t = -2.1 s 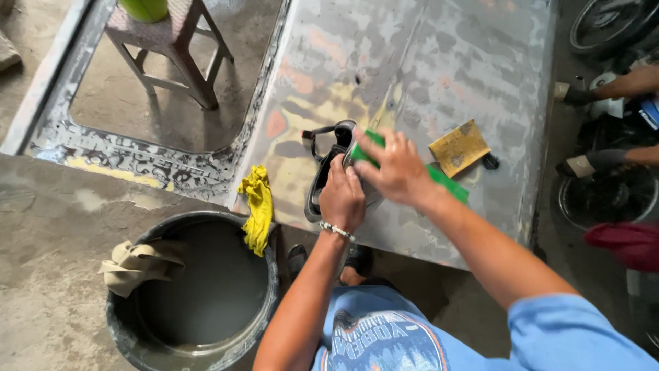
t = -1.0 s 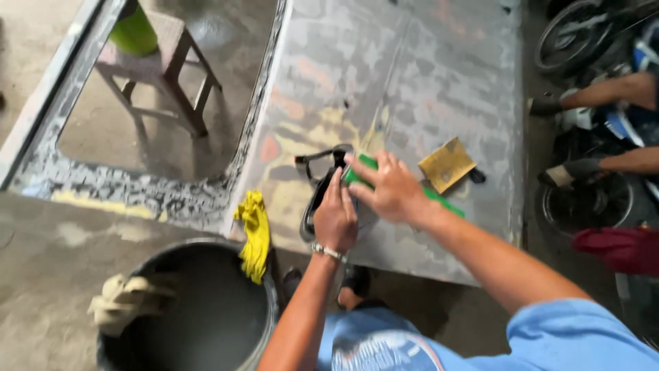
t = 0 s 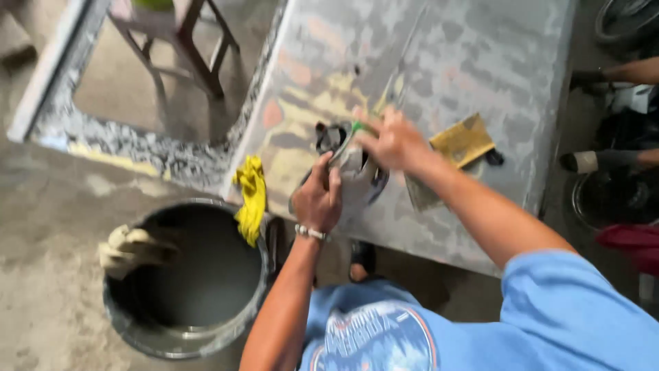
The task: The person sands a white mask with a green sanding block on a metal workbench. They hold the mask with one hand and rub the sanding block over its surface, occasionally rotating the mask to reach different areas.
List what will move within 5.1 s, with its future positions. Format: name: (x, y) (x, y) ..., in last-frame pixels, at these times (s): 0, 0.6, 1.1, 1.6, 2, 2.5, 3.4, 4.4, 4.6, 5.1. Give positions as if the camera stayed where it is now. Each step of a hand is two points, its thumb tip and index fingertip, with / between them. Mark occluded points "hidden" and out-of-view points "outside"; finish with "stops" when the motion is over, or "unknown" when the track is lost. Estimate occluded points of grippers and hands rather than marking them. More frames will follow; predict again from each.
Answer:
green sanding block: (394, 155) (394, 154) (402, 154) (409, 155) (417, 166) (409, 164) (412, 161) (418, 176) (413, 171) (414, 170)
left hand: (335, 171)/(329, 155) (343, 164)/(336, 150) (351, 163)/(344, 146) (351, 158)/(348, 144) (347, 150)/(348, 137) (348, 153)/(347, 137) (349, 143)/(349, 129) (354, 143)/(355, 128) (345, 141)/(347, 127) (343, 145)/(344, 131)
right hand: (360, 145)/(356, 123) (360, 139)/(359, 112) (367, 138)/(370, 110) (372, 144)/(374, 114) (369, 169)/(366, 142) (370, 164)/(368, 133) (366, 151)/(372, 117) (368, 181)/(358, 146) (361, 173)/(355, 138) (363, 176)/(353, 143)

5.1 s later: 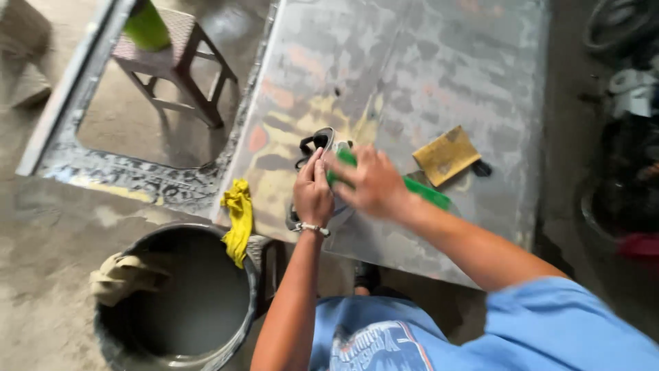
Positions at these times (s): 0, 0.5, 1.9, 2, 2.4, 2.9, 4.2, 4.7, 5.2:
white helmet-like mask: (326, 180) (332, 184) (348, 187) (342, 185) (347, 185) (344, 193) (334, 197) (333, 207) (330, 209)
green sanding block: (389, 181) (391, 171) (395, 173) (388, 184) (384, 166) (380, 169) (371, 179) (375, 172) (363, 172)
left hand: (320, 160)/(321, 147) (321, 160)/(319, 146) (342, 180)/(341, 167) (335, 177)/(335, 163) (335, 177)/(332, 164) (325, 183)/(325, 171) (315, 164)/(315, 156) (310, 186)/(320, 177) (305, 187)/(314, 180)
right hand: (340, 189)/(328, 158) (346, 188)/(329, 158) (356, 155)/(349, 134) (350, 179)/(341, 146) (345, 148)/(341, 120) (340, 152)/(335, 125) (335, 171)/(327, 145) (333, 167)/(329, 135) (327, 173)/(317, 156)

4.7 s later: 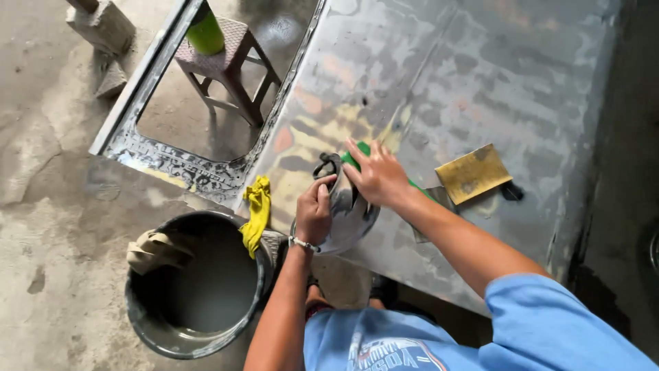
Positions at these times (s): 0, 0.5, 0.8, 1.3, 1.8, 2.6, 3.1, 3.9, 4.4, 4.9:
green sanding block: (388, 179) (377, 178) (376, 181) (389, 192) (392, 189) (381, 198) (385, 170) (381, 185) (386, 181) (378, 186)
left hand: (324, 185)/(335, 178) (318, 186)/(329, 180) (322, 188)/(323, 182) (322, 184)/(328, 176) (322, 180)/(327, 174) (322, 181)/(325, 175) (324, 191)/(329, 185) (323, 185)/(327, 181) (319, 181)/(323, 180) (315, 191)/(319, 192)
right hand: (346, 170)/(347, 139) (342, 175)/(334, 157) (336, 166)/(335, 134) (340, 187)/(345, 150) (337, 185)/(340, 149) (334, 182)/(339, 148) (343, 146)/(351, 139) (341, 168)/(346, 141) (332, 176)/(335, 145) (335, 182)/(333, 152)

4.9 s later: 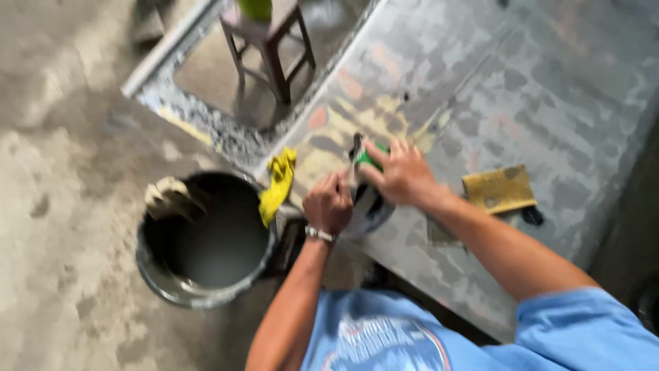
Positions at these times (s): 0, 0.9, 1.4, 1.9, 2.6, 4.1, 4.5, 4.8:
white helmet-like mask: (359, 196) (369, 196) (374, 195) (371, 195) (374, 190) (353, 183) (357, 181) (362, 175)
green sanding block: (405, 182) (408, 175) (416, 177) (406, 175) (419, 182) (413, 226) (411, 213) (415, 222)
left hand: (343, 175)/(345, 177) (351, 175)/(354, 174) (358, 173)/(359, 171) (350, 171)/(355, 164) (368, 165)/(368, 155) (344, 135)/(339, 131) (376, 132)/(368, 133) (397, 132)/(386, 136)
right hand: (363, 171)/(366, 141) (370, 153)/(379, 131) (379, 156)/(386, 130) (366, 161)/(371, 133) (382, 164)/(391, 133) (390, 189)/(404, 157) (388, 182)/(419, 145) (396, 185)/(426, 153)

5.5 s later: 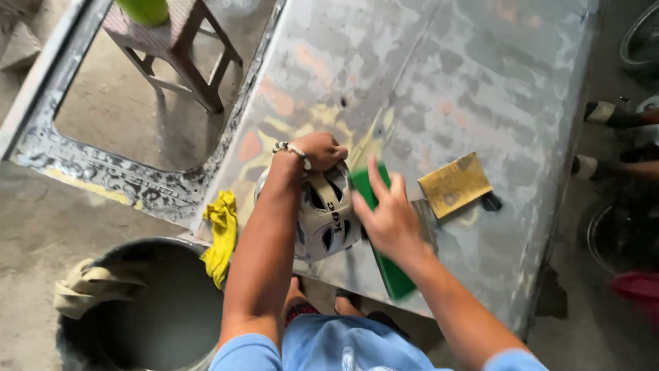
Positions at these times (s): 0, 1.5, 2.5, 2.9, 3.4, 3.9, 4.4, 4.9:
white helmet-like mask: (316, 209) (308, 210) (305, 212) (304, 204) (303, 208) (312, 210) stops
green sanding block: (384, 232) (372, 246) (370, 248) (390, 284) (350, 222) (357, 206) (369, 261) (357, 220)
left hand: (343, 152)/(329, 160) (331, 146)/(317, 152) (324, 119)/(319, 135) (311, 107)/(307, 140) (314, 109)/(310, 144) (321, 141)/(336, 119) (334, 118)/(326, 146) (337, 115)/(323, 154)
right hand: (355, 198)/(374, 156) (340, 210)/(354, 167) (336, 216)/(349, 173) (362, 256)/(371, 210) (320, 200)/(334, 154) (318, 185)/(331, 140) (338, 214)/(352, 171) (327, 191)/(341, 145)

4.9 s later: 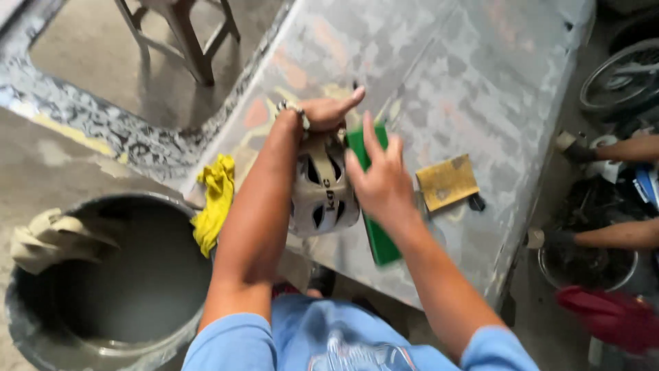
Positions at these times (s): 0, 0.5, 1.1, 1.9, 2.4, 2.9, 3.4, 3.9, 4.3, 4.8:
white helmet-like mask: (319, 185) (329, 187) (320, 176) (312, 173) (312, 171) (312, 164) (319, 172) (353, 170) (355, 186) (336, 205)
green sanding block: (375, 194) (386, 207) (397, 255) (375, 216) (374, 204) (386, 238) (392, 220) (407, 206) (410, 202) (391, 224)
left hand: (363, 92)/(335, 132) (370, 98)/(351, 124) (361, 124)/(338, 130) (338, 108)/(328, 114) (341, 108)/(335, 118) (325, 99)/(324, 107) (342, 110)/(335, 116) (378, 147)/(373, 120) (380, 155)/(357, 153) (373, 165)/(333, 169)
right hand: (349, 160)/(369, 117) (352, 166)/(372, 124) (376, 232)/(391, 187) (356, 185)/(376, 145) (356, 180)/(377, 143) (366, 219)/(385, 179) (371, 206)/(396, 152) (399, 180)/(427, 139) (398, 175)/(428, 132) (384, 190)/(403, 152)

